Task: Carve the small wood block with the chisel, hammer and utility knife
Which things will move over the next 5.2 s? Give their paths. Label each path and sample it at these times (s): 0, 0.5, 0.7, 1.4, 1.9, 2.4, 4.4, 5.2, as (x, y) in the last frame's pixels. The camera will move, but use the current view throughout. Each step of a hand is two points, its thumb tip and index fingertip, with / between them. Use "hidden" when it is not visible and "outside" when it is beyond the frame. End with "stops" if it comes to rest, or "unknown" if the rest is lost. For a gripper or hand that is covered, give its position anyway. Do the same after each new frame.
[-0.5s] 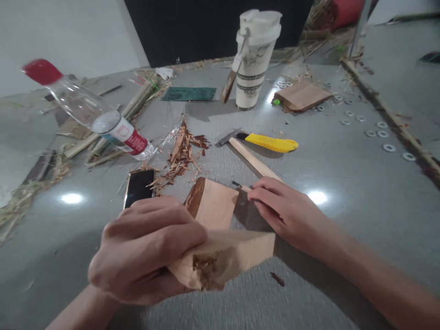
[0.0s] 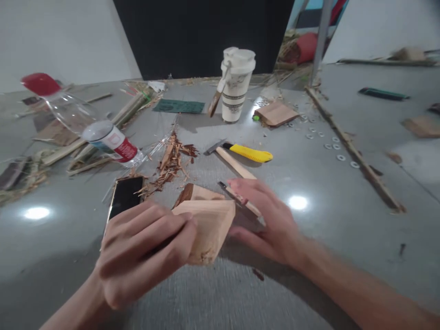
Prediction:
small pale wood block with carved corner: (205, 227) (212, 244) (200, 232) (205, 222) (203, 236) (206, 215) (244, 254) (213, 216)
yellow utility knife: (250, 153) (250, 153) (250, 153) (256, 180) (247, 182) (252, 180) (281, 163) (263, 197)
wooden-handled hammer: (240, 170) (240, 170) (240, 170) (247, 173) (250, 167) (260, 165) stops
wood piece with dark bark edge: (199, 197) (199, 197) (199, 197) (199, 197) (199, 197) (203, 184) (202, 171) (202, 171)
left hand: (187, 235)/(196, 234) (212, 281)/(217, 228) (206, 245)/(220, 207) (188, 225)/(192, 239) (197, 235)/(192, 257) (194, 218)/(200, 228) (230, 233)/(219, 253) (218, 241)/(232, 186)
right hand: (231, 226)/(228, 192) (230, 234)/(222, 225) (256, 163)/(243, 156) (249, 184)/(255, 187) (256, 187)/(249, 184) (248, 184)/(251, 186) (269, 172)/(272, 178) (259, 202)/(257, 202)

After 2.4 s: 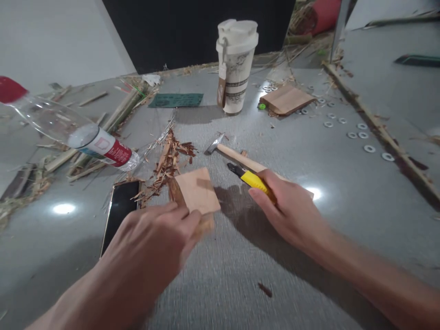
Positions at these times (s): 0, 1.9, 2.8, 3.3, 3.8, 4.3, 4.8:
small pale wood block with carved corner: (201, 225) (242, 279) (208, 229) (191, 202) (195, 207) (199, 212) (189, 210)
yellow utility knife: (255, 182) (289, 161) (268, 205) (265, 233) (253, 234) (257, 229) (282, 188)
wood piece with dark bark edge: (195, 192) (193, 177) stops
left hand: (188, 229)/(195, 240) (225, 253)/(214, 274) (214, 259)/(230, 193) (217, 214)/(170, 151) (223, 221)/(171, 157) (216, 226)/(193, 167) (210, 222)/(178, 168)
right hand: (250, 186)/(254, 188) (274, 174)/(279, 179) (262, 212)/(261, 210) (262, 247)/(263, 231) (250, 249)/(251, 233) (251, 246)/(253, 222) (277, 190)/(277, 191)

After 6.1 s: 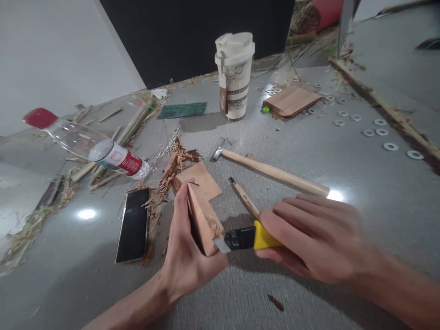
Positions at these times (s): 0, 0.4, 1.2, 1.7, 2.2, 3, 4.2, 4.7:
small pale wood block with carved corner: (204, 220) (200, 218) (210, 229) (231, 290) (209, 222) (215, 233) (211, 225) (213, 230)
yellow utility knife: (263, 236) (282, 209) (261, 250) (321, 130) (265, 246) (327, 146) (264, 229) (261, 245)
left hand: (224, 245)/(199, 186) (219, 231)/(192, 178) (235, 253)/(207, 191) (240, 329)/(226, 219) (237, 242)/(210, 182) (229, 267)/(224, 205) (226, 241)/(205, 185) (227, 248)/(206, 188)
right hand: (264, 228)/(268, 215) (267, 221)/(277, 214) (246, 261)/(265, 241) (293, 152)/(311, 170) (252, 274)/(269, 250) (304, 142)/(315, 164) (244, 246)/(265, 238) (242, 265)/(265, 250)

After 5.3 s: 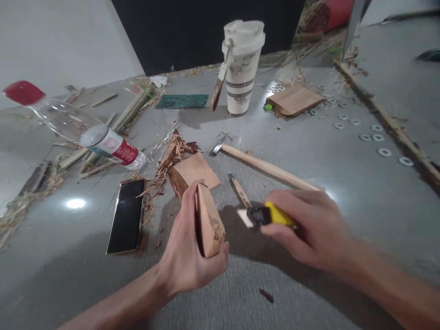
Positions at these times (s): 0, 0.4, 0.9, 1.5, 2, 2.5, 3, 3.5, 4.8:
small pale wood block with carved corner: (210, 220) (210, 219) (241, 287) (212, 223) (207, 219) (218, 254) (218, 258) (217, 255) (212, 251)
yellow utility knife: (277, 215) (259, 240) (319, 147) (260, 243) (294, 187) (280, 204) (274, 209) stops
left hand: (222, 237)/(204, 180) (224, 243)/(206, 183) (229, 276)/(218, 210) (231, 244)/(211, 187) (223, 248)/(207, 190) (216, 312)/(266, 258) (199, 316)/(266, 249) (200, 305)/(267, 258) (204, 265)/(251, 258)
right hand: (257, 224)/(275, 223) (243, 254)/(264, 245) (290, 160)/(321, 185) (241, 264)/(266, 252) (275, 184)/(291, 196) (263, 210)/(279, 214) (260, 218)/(269, 215) (259, 218)/(267, 214) (257, 216)/(263, 215)

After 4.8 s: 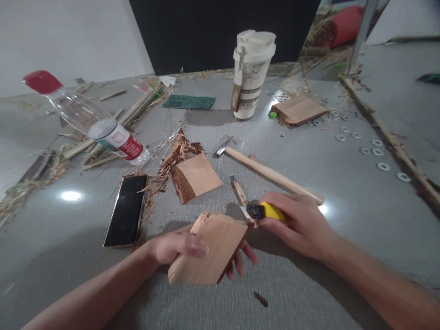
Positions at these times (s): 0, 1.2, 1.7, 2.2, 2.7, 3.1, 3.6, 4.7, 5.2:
small pale wood block with carved corner: (211, 248) (208, 245) (211, 233) (219, 230) (225, 236) (201, 206) (214, 214) (210, 218) (213, 220)
yellow utility knife: (272, 212) (278, 208) (263, 243) (266, 255) (276, 255) (276, 225) (261, 243) (262, 240) (260, 247)
left hand: (204, 261)/(249, 258) (208, 243)/(239, 212) (237, 246)/(220, 186) (247, 269)/(222, 185) (236, 280)/(230, 194) (220, 231)/(203, 170) (227, 245)/(212, 170) (230, 246)/(209, 175) (240, 257)/(215, 176)
right hand: (257, 217)/(262, 217) (263, 210)/(271, 214) (252, 253)/(252, 242) (259, 281)/(259, 256) (265, 260)/(272, 242) (267, 224)/(272, 223) (247, 260)/(258, 245) (249, 257)/(258, 245) (248, 267)/(254, 249)

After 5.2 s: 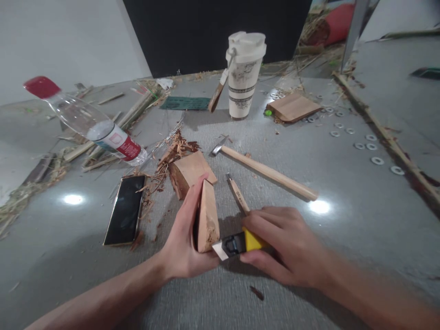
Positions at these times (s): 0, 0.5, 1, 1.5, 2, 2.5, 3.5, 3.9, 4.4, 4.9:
small pale wood block with carved corner: (208, 216) (212, 221) (212, 235) (211, 231) (211, 232) (215, 250) (213, 243) (212, 241) (211, 235) (211, 235)
yellow utility knife: (252, 241) (259, 236) (270, 216) (259, 253) (255, 253) (256, 268) (259, 265) (259, 262) (260, 258) (259, 256)
left hand: (235, 251)/(209, 174) (223, 249)/(220, 180) (229, 281)/(214, 192) (234, 282)/(213, 186) (231, 280)/(212, 188) outside/(219, 204) (223, 304)/(221, 198) (215, 297)/(215, 198) (219, 285)/(217, 194) (216, 287)/(217, 192)
right hand: (239, 259)/(248, 243) (244, 254)/(254, 232) (261, 218)/(272, 219) (249, 283)/(257, 256) (249, 284)/(255, 259) (250, 296)/(251, 258) (249, 283)/(249, 250) (250, 277)/(251, 246) (250, 276)/(252, 243) (248, 270)/(252, 240)

